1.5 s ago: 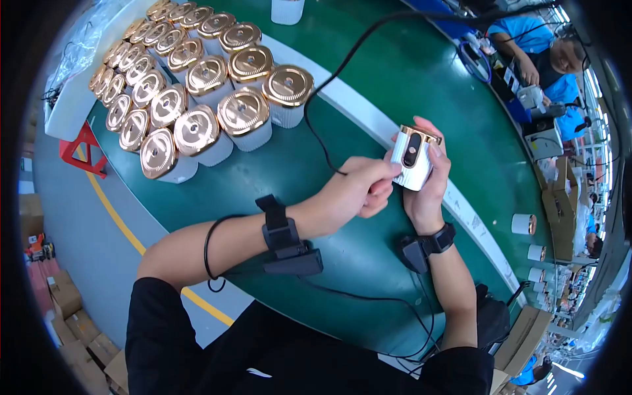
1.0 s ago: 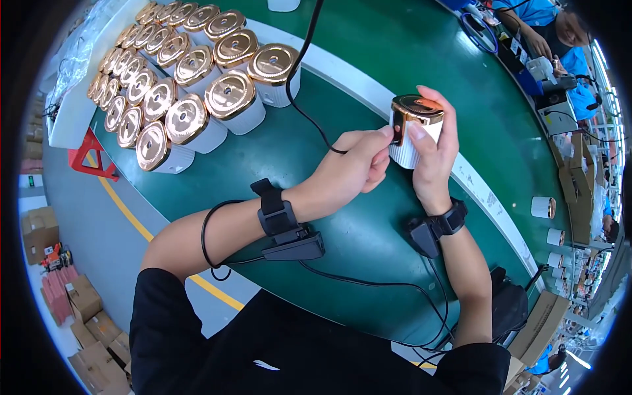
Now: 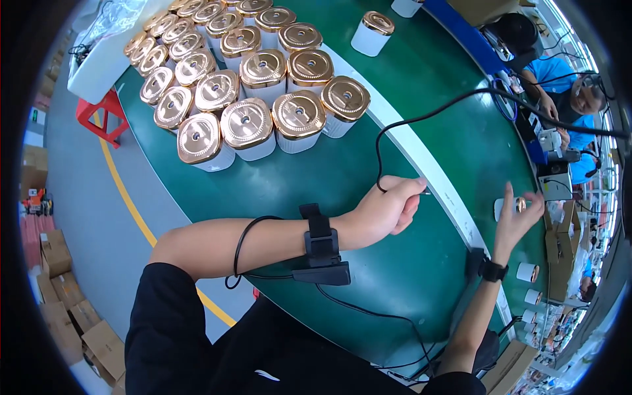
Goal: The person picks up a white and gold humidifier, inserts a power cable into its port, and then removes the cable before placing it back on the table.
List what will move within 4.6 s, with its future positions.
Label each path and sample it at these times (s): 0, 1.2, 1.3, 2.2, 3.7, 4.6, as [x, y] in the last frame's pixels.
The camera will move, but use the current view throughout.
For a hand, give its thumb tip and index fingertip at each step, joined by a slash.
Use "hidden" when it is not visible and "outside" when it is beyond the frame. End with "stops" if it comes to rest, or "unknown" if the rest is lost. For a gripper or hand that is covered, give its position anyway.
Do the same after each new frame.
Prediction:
black power cable: [380, 133] [357, 129] [358, 128] [389, 129] [318, 96] [356, 114]
white and gold humidifier: [509, 208] [537, 290] stops
white and gold humidifier: [372, 34] [442, 193] [438, 193] [500, 202] [533, 268] [533, 268]
white and gold humidifier: [407, 5] [407, 5] [407, 5] [407, 5] [460, 191] [464, 197]
left hand: [425, 178]/[398, 203] [412, 183]/[392, 198] [410, 183]/[391, 198] [417, 193]/[395, 209] [397, 155]/[385, 176] [417, 178]/[393, 194]
right hand: [511, 187]/[527, 194] [447, 172]/[442, 155] [442, 172]/[437, 155] [510, 188]/[514, 200] [425, 176]/[441, 142] [455, 173]/[445, 145]

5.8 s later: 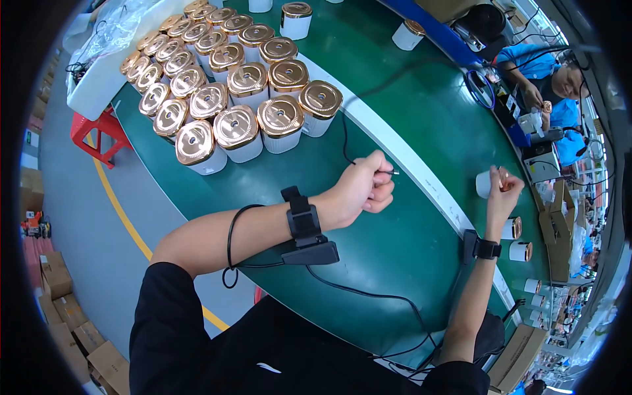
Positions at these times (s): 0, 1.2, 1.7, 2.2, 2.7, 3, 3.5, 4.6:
black power cable: [345, 109] [329, 120] [320, 122] [332, 116] [345, 110] [356, 110] [369, 128] [320, 123]
white and gold humidifier: [491, 184] [511, 226] stops
white and gold humidifier: [408, 36] [421, 164] [426, 169] [424, 172] [421, 182] [427, 176] [482, 182] [501, 199]
white and gold humidifier: [295, 21] [295, 21] [295, 21] [295, 21] [295, 21] [295, 21] [295, 21] [434, 175]
left hand: [391, 163]/[368, 179] [393, 163]/[374, 187] [394, 166]/[376, 186] [397, 159]/[377, 185] [398, 168]/[379, 189] [400, 165]/[377, 180] [405, 183]/[380, 198] [395, 169]/[372, 190]
right hand: [497, 170]/[502, 177] [438, 152]/[420, 139] [410, 161]/[426, 140] [418, 158]/[425, 138] [418, 153]/[414, 151] [423, 162]/[436, 147] [484, 161]/[501, 168] [412, 164]/[428, 138]

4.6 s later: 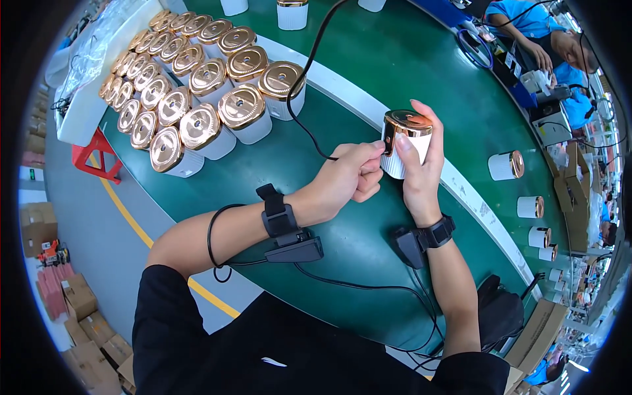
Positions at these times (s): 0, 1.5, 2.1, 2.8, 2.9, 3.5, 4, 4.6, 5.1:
black power cable: [289, 104] [334, 119] [296, 106] [309, 100] [314, 97] [319, 94] [317, 96] [316, 98] [281, 101]
white and gold humidifier: [405, 144] [536, 226] stops
white and gold humidifier: [372, 4] [394, 31] [397, 133] [398, 138] [400, 139] [400, 143] [405, 141] [491, 183] [527, 205]
white and gold humidifier: [292, 12] [292, 12] [292, 12] [292, 12] [292, 12] [292, 12] [292, 12] [292, 12] [400, 124]
left hand: [381, 143]/[356, 169] [376, 143]/[359, 175] [375, 133]/[360, 162] [380, 128]/[366, 166] [384, 133]/[369, 169] [379, 139]/[358, 163] [385, 137]/[366, 162] [387, 140]/[375, 168] [369, 124]/[357, 155]
right hand: [399, 135]/[417, 103] [418, 24]/[410, 18] [405, 125]/[401, 101] [405, 120]/[401, 108] [409, 117]/[403, 107] [403, 122]/[401, 115] [401, 125]/[406, 113] [482, 127]/[503, 130] [419, 107]/[406, 88]

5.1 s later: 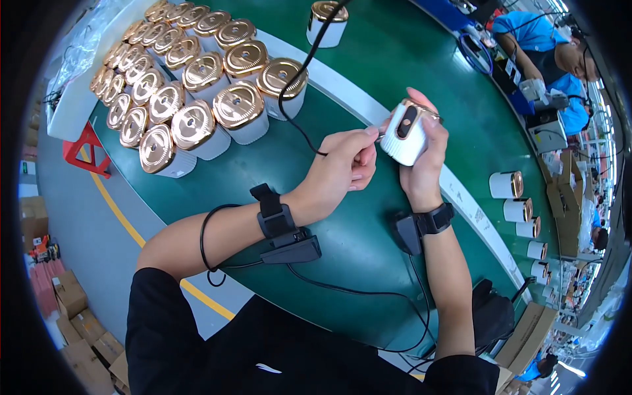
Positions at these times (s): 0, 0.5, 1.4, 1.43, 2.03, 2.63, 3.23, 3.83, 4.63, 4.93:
black power cable: [280, 101] [290, 102] [283, 113] [283, 113] [284, 112] [261, 86] [258, 65] [299, 95] [295, 80] [308, 90]
white and gold humidifier: [408, 132] [402, 145] [404, 152] [406, 151] [409, 152] [511, 160] [522, 203] stops
white and gold humidifier: [327, 24] [327, 24] [327, 24] [327, 24] [327, 24] [327, 24] [430, 87] [421, 162] [498, 164] [501, 169]
left hand: [370, 128]/[357, 159] [381, 140]/[357, 167] [388, 143]/[371, 176] [387, 142]/[370, 175] [387, 139]/[371, 173] [382, 132]/[368, 158] [354, 121]/[350, 148] [386, 143]/[366, 170] [378, 136]/[358, 162] [388, 148]/[366, 172]
right hand: [421, 112]/[408, 92] [404, 125]/[399, 104] [405, 122]/[389, 122] [405, 121]/[391, 119] [401, 123]/[402, 112] [494, 143]/[513, 149] [398, 65]/[408, 54] [405, 128]/[408, 107] [487, 135]/[498, 139] [485, 120]/[509, 129]

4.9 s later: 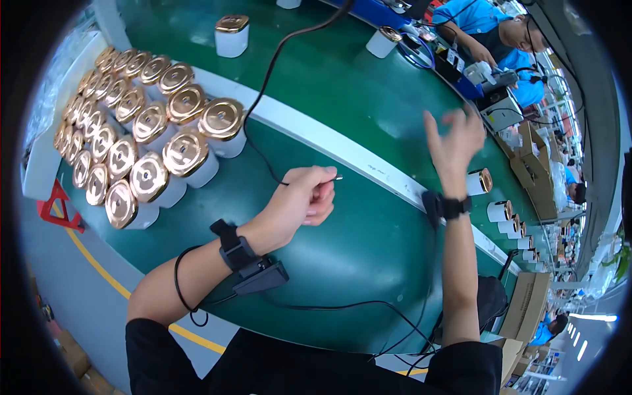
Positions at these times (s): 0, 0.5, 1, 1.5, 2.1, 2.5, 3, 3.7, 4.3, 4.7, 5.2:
black power cable: [245, 126] [246, 134] [242, 133] [239, 146] [263, 132] [252, 123] [245, 143] [257, 134] [277, 133] [266, 127] [260, 143]
white and gold humidifier: [453, 176] [476, 210] stops
white and gold humidifier: [383, 41] [376, 57] [345, 159] [334, 170] [432, 147] [452, 181] stops
white and gold humidifier: [232, 37] [232, 37] [232, 37] [232, 37] [232, 37] [260, 62] [320, 171] [305, 179] [268, 190] [366, 164] [411, 143]
left hand: [331, 168]/[314, 195] [331, 171]/[309, 199] [328, 164]/[313, 191] [328, 162]/[314, 194] [332, 160]/[312, 189] [316, 151]/[302, 181] [329, 169]/[310, 195] [330, 165]/[311, 193] [332, 166]/[319, 197] [324, 160]/[317, 193] [319, 165]/[306, 202]
right hand: [430, 115]/[456, 118] [393, 55]/[386, 51] [353, 152]/[362, 119] [360, 147]/[349, 128] [439, 132]/[456, 132] [283, 52]/[300, 36] [367, 138]/[352, 119] [349, 146]/[352, 128] [352, 152]/[363, 137] [407, 125]/[417, 123] [391, 71]/[412, 64]

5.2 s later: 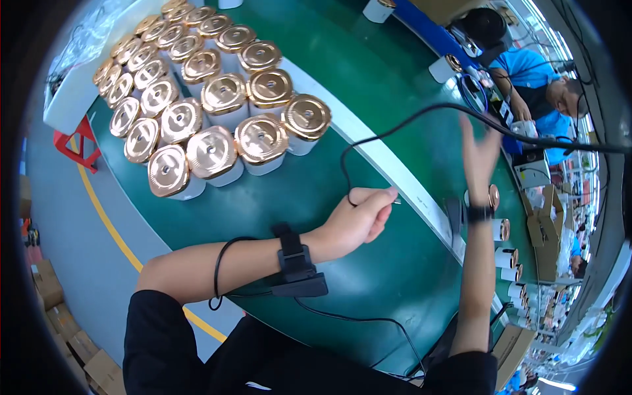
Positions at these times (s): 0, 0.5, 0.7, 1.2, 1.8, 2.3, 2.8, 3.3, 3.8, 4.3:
black power cable: [346, 151] [338, 152] [340, 146] [337, 159] [356, 138] [358, 139] [358, 133] [343, 122] [347, 124] [338, 131]
white and gold humidifier: [445, 68] [452, 112] [433, 191] [427, 207] [430, 210] [423, 217] [432, 229] [421, 214] [497, 209] [507, 214]
left hand: [395, 190]/[373, 220] [393, 196]/[374, 217] [397, 190]/[378, 213] [402, 195]/[379, 217] [399, 191]/[373, 209] [399, 183]/[382, 206] [399, 187]/[386, 207] [389, 180]/[401, 191] [396, 173]/[380, 198] [392, 175]/[375, 202]
right hand: [463, 119]/[481, 118] [472, 111]/[454, 101] [457, 174]/[436, 151] [428, 195]/[429, 162] [418, 197]/[438, 167] [406, 192]/[437, 167] [401, 202]/[434, 180] [381, 193]/[417, 170] [494, 189]/[507, 196] [451, 72]/[469, 79]

